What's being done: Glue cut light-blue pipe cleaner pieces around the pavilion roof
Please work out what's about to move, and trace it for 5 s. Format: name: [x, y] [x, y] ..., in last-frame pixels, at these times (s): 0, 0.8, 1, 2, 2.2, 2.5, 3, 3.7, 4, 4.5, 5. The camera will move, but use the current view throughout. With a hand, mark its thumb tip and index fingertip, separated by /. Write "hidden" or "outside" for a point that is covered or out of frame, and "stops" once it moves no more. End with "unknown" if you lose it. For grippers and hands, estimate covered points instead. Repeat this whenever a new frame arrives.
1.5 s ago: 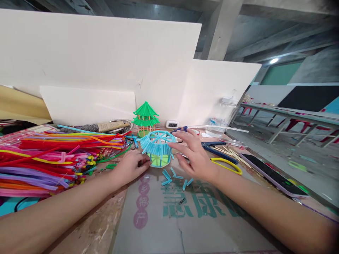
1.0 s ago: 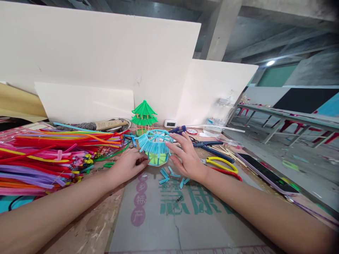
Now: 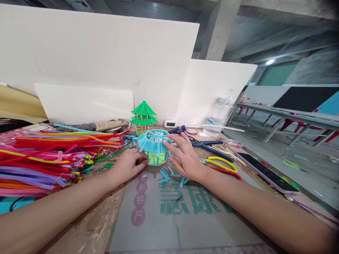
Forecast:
right hand: [170, 158]/[163, 143] [173, 154]/[174, 155] [172, 155]/[172, 154] [170, 154]/[171, 135] [170, 152]/[171, 137] [169, 155]/[170, 137] [163, 161]/[163, 144] [164, 159]/[164, 146] [163, 161]/[163, 145] [169, 159]/[165, 150] [168, 159]/[166, 148]

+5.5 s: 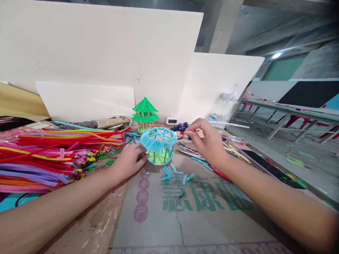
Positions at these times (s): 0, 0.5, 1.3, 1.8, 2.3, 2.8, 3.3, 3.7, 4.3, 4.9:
left hand: [147, 155]/[145, 157] [148, 155]/[146, 157] [151, 160]/[149, 160] [155, 169]/[159, 164] [152, 160]/[151, 156] [148, 154]/[148, 156] [150, 157]/[149, 158] [150, 158]/[149, 159] [155, 164]/[152, 164] [149, 154]/[142, 160]
right hand: [186, 130]/[188, 133] [175, 145]/[175, 145] [184, 133]/[184, 140] [174, 151]/[173, 153] [171, 151]/[170, 153] [171, 151]/[171, 156] [173, 148]/[173, 155] [174, 148]/[172, 153] [174, 148]/[171, 153] [170, 151]/[170, 154]

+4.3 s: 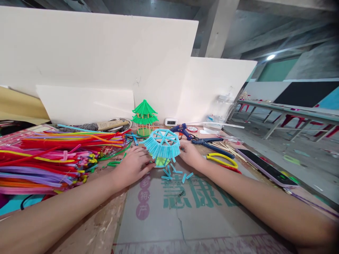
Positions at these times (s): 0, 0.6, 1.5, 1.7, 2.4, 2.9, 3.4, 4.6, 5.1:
left hand: [155, 165]/[152, 165] [149, 155]/[143, 161] [152, 156]/[148, 158] [147, 152]/[145, 155] [149, 157]/[151, 157] [149, 156]/[148, 158] [150, 157]/[149, 158] [150, 159]/[150, 158] [151, 160]/[151, 156]
right hand: [173, 149]/[170, 154] [170, 152]/[170, 154] [171, 148]/[170, 152] [170, 150]/[169, 153] [168, 154]/[168, 159] [171, 155]/[175, 153] [167, 153]/[165, 141] [171, 150]/[166, 146] [176, 152]/[172, 152]

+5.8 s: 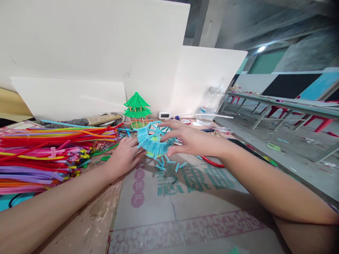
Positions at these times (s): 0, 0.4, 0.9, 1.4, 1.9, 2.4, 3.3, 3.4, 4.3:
right hand: [166, 153]/[162, 145] [171, 121]/[173, 128] [170, 127]/[168, 129] [163, 135]/[160, 135] [164, 131]/[163, 134] [163, 138]/[161, 154] [163, 145]/[163, 133] [161, 149]/[158, 133] [173, 157]/[170, 161]

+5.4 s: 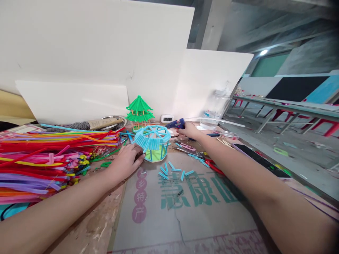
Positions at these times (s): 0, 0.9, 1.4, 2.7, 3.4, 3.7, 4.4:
dark blue hot glue gun: [176, 124] [192, 146] [190, 147] stops
right hand: [178, 131]/[180, 130] [185, 152]/[181, 149] [184, 153]/[186, 152] [181, 153]/[189, 153] [181, 154]/[185, 153] [182, 155]/[188, 154] [182, 155]/[186, 155]

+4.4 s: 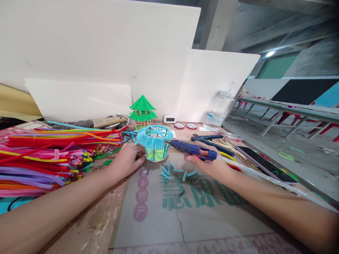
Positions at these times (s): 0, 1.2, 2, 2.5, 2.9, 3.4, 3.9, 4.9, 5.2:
right hand: [185, 155]/[189, 156] [184, 155]/[195, 156] [184, 153]/[194, 154] [184, 155]/[190, 154] [184, 156]/[193, 155] [185, 156]/[188, 152] [184, 156]/[189, 154] [183, 155]/[197, 156] [183, 157]/[199, 157]

